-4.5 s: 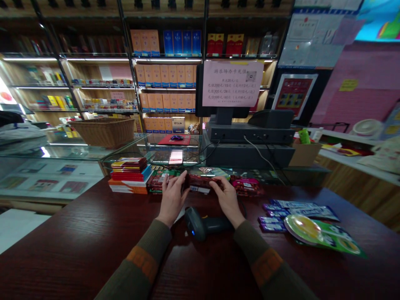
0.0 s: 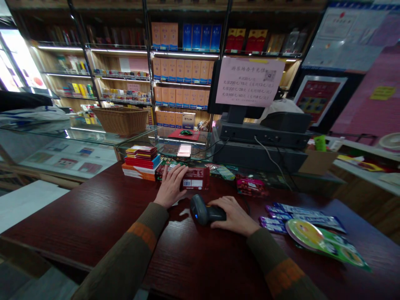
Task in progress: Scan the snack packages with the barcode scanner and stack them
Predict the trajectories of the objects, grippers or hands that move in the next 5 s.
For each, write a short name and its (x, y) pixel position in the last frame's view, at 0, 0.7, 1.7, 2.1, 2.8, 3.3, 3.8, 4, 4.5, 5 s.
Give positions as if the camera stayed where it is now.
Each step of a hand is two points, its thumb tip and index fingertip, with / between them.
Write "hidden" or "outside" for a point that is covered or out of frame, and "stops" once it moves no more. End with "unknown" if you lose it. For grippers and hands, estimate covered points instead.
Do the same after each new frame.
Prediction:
red and magenta snack pack: (195, 178) (198, 179) (204, 179) (204, 179) (202, 180) (203, 176) (196, 174) (193, 172) (191, 169) (186, 168)
left hand: (185, 187)/(188, 167) (188, 188)/(192, 169) (191, 186)/(184, 164) (190, 187)/(189, 171) (186, 178)/(186, 180) (184, 176)/(185, 176) (179, 173)/(182, 170) (175, 170)/(180, 166) (184, 180)/(178, 160) (174, 176)/(175, 163)
right hand: (211, 227)/(208, 208) (208, 187)/(209, 177) (210, 185)/(209, 181) (211, 184)/(210, 181) (215, 184)/(213, 190) (216, 181)/(213, 181) (213, 179)/(209, 175) (211, 177)/(207, 171) (204, 179)/(204, 168) (197, 178)/(197, 165)

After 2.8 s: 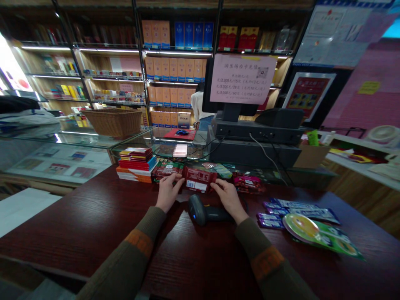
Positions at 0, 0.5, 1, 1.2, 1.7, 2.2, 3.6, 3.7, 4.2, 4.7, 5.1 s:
red and magenta snack pack: (199, 180) (199, 176) (193, 175) (190, 172) (187, 170) (182, 168) (168, 168) stops
left hand: (183, 179)/(183, 181) (180, 177)/(182, 176) (175, 174)/(178, 171) (171, 171)/(176, 167) (180, 180)/(174, 161) (171, 177)/(170, 164) (159, 173)/(160, 165) (159, 173)/(160, 165) (157, 173)/(156, 164) (157, 172)/(154, 164) (160, 173)/(160, 163)
right hand: (212, 183)/(211, 189) (213, 181)/(210, 181) (209, 178)/(206, 175) (207, 176)/(203, 171) (201, 179)/(201, 168) (194, 178)/(193, 165) (177, 175)/(177, 167) (177, 175)/(177, 167) (176, 174)/(177, 167) (177, 175)/(179, 166) (184, 175)/(185, 166)

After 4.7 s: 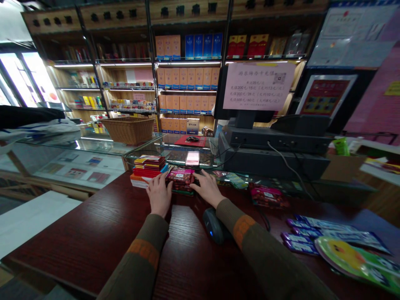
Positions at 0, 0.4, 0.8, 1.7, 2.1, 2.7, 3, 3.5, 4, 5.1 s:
left hand: (171, 181)/(167, 173) (174, 182)/(174, 172) (183, 185)/(187, 177) (206, 188)/(212, 185) (224, 190)/(233, 187) (246, 199)/(253, 193) (251, 201)/(253, 191) (252, 203)/(253, 191) (252, 201)/(255, 193) (242, 187)/(244, 184)
right hand: (191, 184)/(193, 175) (199, 185)/(199, 175) (214, 188)/(212, 179) (256, 198)/(254, 189) (270, 197)/(268, 190) (288, 201)/(280, 192) (289, 201)/(281, 193) (287, 202)/(278, 195) (286, 201)/(277, 195) (277, 198)/(273, 194)

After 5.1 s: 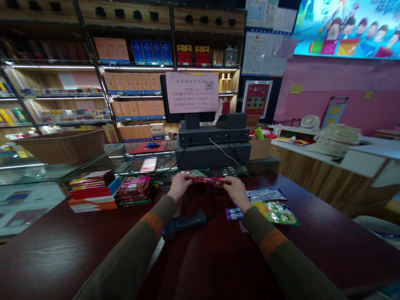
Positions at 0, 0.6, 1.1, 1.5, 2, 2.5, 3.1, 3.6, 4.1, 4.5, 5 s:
black handheld barcode scanner: (181, 224) (181, 224) (181, 224) (181, 224) (181, 224) (181, 224) (181, 224) (178, 224) (177, 222) (175, 217) (173, 219)
red and magenta snack pack: (208, 181) (189, 181) (175, 185) (172, 185) (169, 188) (168, 190) (162, 188) (160, 190) (159, 191) (158, 188) (157, 188)
left hand: (193, 181)/(195, 179) (172, 181)/(173, 181) (158, 185)/(157, 175) (159, 195)/(157, 175) (161, 199)/(155, 177) (160, 203)/(157, 179) (155, 200)/(150, 179) (153, 203)/(148, 182) (153, 204)/(148, 183) (152, 200)/(146, 181) (151, 200)/(145, 181)
right hand: (220, 183)/(218, 181) (202, 183)/(203, 185) (189, 182)/(189, 183) (184, 181)/(183, 183) (181, 181)/(180, 184) (180, 183)/(180, 184) (182, 197)/(181, 186) (183, 242)/(178, 210) (182, 231)/(177, 215) (180, 226)/(175, 211) (178, 229)/(175, 214)

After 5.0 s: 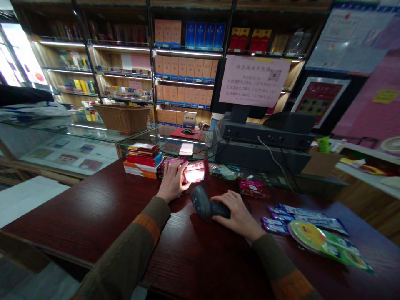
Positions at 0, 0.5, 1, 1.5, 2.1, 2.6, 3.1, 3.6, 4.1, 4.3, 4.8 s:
red and magenta snack pack: (195, 172) (195, 171) (197, 172) (202, 175) (207, 179) (208, 177) (210, 176) (207, 175) (204, 174) (204, 175) (201, 167)
left hand: (188, 182)/(187, 163) (187, 181)/(188, 162) (189, 182)/(189, 163) (193, 183)/(195, 165) (196, 186)/(200, 169) (197, 184)/(198, 165) (192, 178)/(199, 166) (189, 174)/(191, 174) (186, 173)/(190, 171) (187, 173)/(191, 170) (183, 169)/(187, 159)
right hand: (213, 217)/(211, 202) (216, 219)/(212, 200) (214, 218)/(213, 201) (223, 183)/(221, 179) (220, 180)/(219, 182) (220, 179)/(219, 180) (222, 178)/(222, 181) (220, 179)/(219, 180) (220, 180)/(218, 178) (222, 180)/(219, 177) (214, 174)/(213, 170)

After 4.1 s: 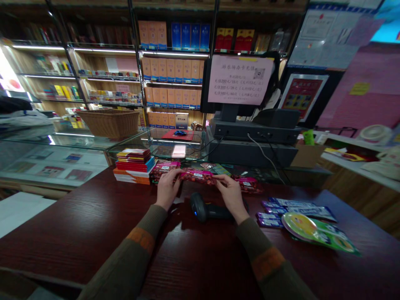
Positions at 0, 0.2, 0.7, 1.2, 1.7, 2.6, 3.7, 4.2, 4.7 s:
red and magenta snack pack: (198, 176) (198, 177) (192, 169) (174, 164) (166, 165) stops
left hand: (180, 176)/(183, 174) (180, 176)/(184, 173) (175, 172)/(179, 162) (166, 177)/(162, 157) (158, 178)/(156, 159) (151, 177)/(155, 164) (148, 176)/(152, 167) (146, 174)/(151, 164) (159, 169)/(161, 160)
right hand: (214, 181)/(212, 178) (215, 180)/(213, 178) (208, 175)/(206, 170) (186, 177)/(188, 163) (179, 175)/(180, 164) (175, 174)/(178, 165) unknown

